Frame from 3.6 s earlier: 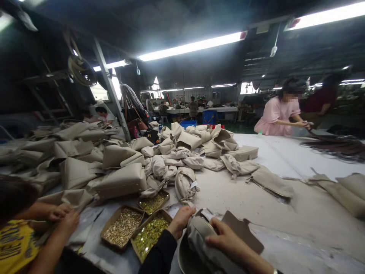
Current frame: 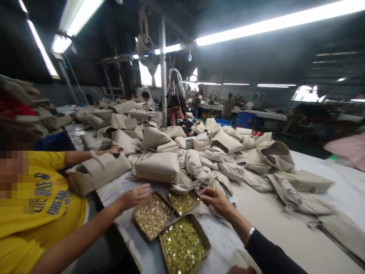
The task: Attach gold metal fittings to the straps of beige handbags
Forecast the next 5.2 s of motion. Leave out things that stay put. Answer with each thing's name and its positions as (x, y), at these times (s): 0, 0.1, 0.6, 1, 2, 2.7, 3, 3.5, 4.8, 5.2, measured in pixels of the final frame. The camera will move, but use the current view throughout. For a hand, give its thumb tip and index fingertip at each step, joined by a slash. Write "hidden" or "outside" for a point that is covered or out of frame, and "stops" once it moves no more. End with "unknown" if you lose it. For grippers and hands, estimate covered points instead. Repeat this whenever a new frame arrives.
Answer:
beige zippered fabric liner pouch: hidden (249, 263) outside outside hidden outside outside outside outside outside
small gold metal fitting: (200, 196) (216, 199) hidden hidden hidden hidden hidden hidden hidden hidden
right hand: (197, 195)/(200, 199) (215, 200)/(214, 202) outside outside outside outside outside outside outside outside

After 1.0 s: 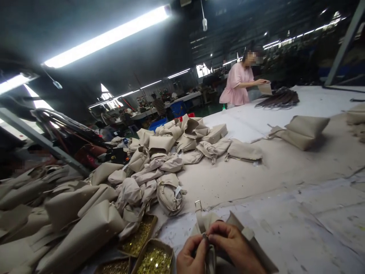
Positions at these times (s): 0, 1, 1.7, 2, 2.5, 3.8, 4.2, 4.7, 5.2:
beige handbag with buckle strap: (225, 247) (230, 242) (230, 250) (233, 249) (226, 253) (233, 261) (231, 266) stops
beige zippered fabric liner pouch: (210, 260) hidden (210, 264) (212, 261) (215, 266) outside outside outside outside
left hand: (205, 240)/(206, 241) (211, 235)/(216, 235) (202, 244)/(212, 228) (207, 236)/(212, 232) (205, 231)/(203, 232) (200, 224)/(198, 236) (201, 229)/(199, 241) (202, 229)/(202, 241) (202, 230)/(202, 241)
right hand: (207, 238)/(210, 239) (212, 231)/(215, 231) (212, 240)/(214, 241) (214, 229)/(217, 232) (211, 233)/(211, 232) (211, 241)/(211, 252) (208, 241)/(207, 249) (210, 239)/(209, 247) (210, 241)/(209, 246)

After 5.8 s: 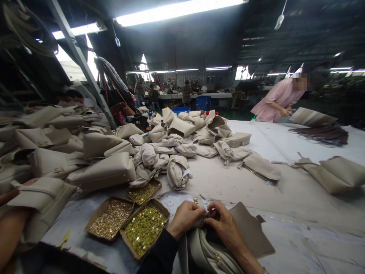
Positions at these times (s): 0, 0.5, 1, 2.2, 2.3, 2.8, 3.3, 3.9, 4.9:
beige handbag with buckle strap: (220, 245) (220, 246) (219, 247) (206, 259) (204, 258) (206, 262) (204, 265) (206, 259) (219, 234)
beige zippered fabric liner pouch: (206, 251) (206, 252) (212, 255) (216, 259) (216, 258) (218, 258) (215, 265) (215, 248) (229, 231)
left hand: (205, 209)/(199, 219) (209, 210)/(196, 220) (205, 213)/(197, 222) (193, 217)/(195, 216) (193, 217)/(195, 216) (195, 216)/(196, 214) (194, 215)/(194, 212) (196, 217)/(196, 214) (208, 205)/(207, 203)
right hand: (209, 221)/(209, 214) (210, 223)/(207, 220) (209, 224)/(208, 220) (195, 245)/(191, 226) (196, 245)/(190, 233) (195, 241)/(191, 239) (195, 232)/(198, 226) (198, 213)/(195, 210) (207, 201)/(209, 205)

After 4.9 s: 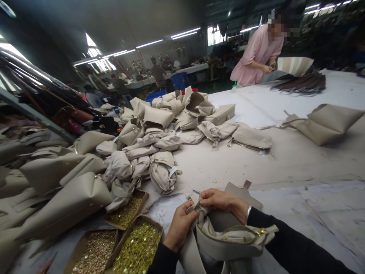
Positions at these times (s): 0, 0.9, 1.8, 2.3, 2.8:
beige handbag with buckle strap: (220, 244) (219, 252) (222, 249) (218, 255) (221, 262)
beige zippered fabric liner pouch: (231, 234) (233, 236) (239, 239) (240, 246) (227, 258)
left hand: (201, 211)/(201, 205) (200, 210)/(198, 212) (203, 209)/(205, 212) (202, 218)/(205, 210) (196, 225)/(201, 215)
right hand: (199, 206)/(204, 207) (203, 215)/(200, 211) (205, 215)/(204, 211) (206, 211)/(204, 209) (198, 222)/(193, 198)

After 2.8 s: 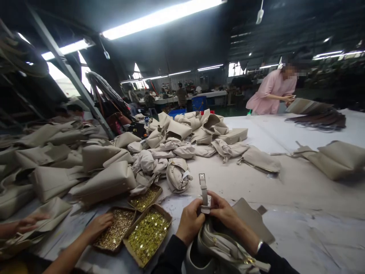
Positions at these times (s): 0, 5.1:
beige handbag with buckle strap: (220, 247) (224, 231)
right hand: (205, 212)/(202, 194) (224, 224)/(222, 229)

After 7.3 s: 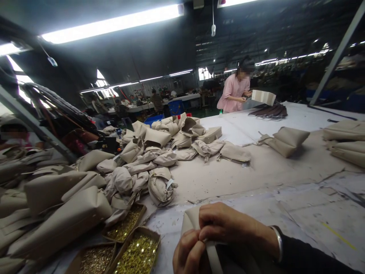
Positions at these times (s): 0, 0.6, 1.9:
beige handbag with buckle strap: (208, 247) (210, 251) (210, 235)
right hand: (200, 239)/(204, 236) (197, 240)/(204, 236) (227, 252)/(227, 224)

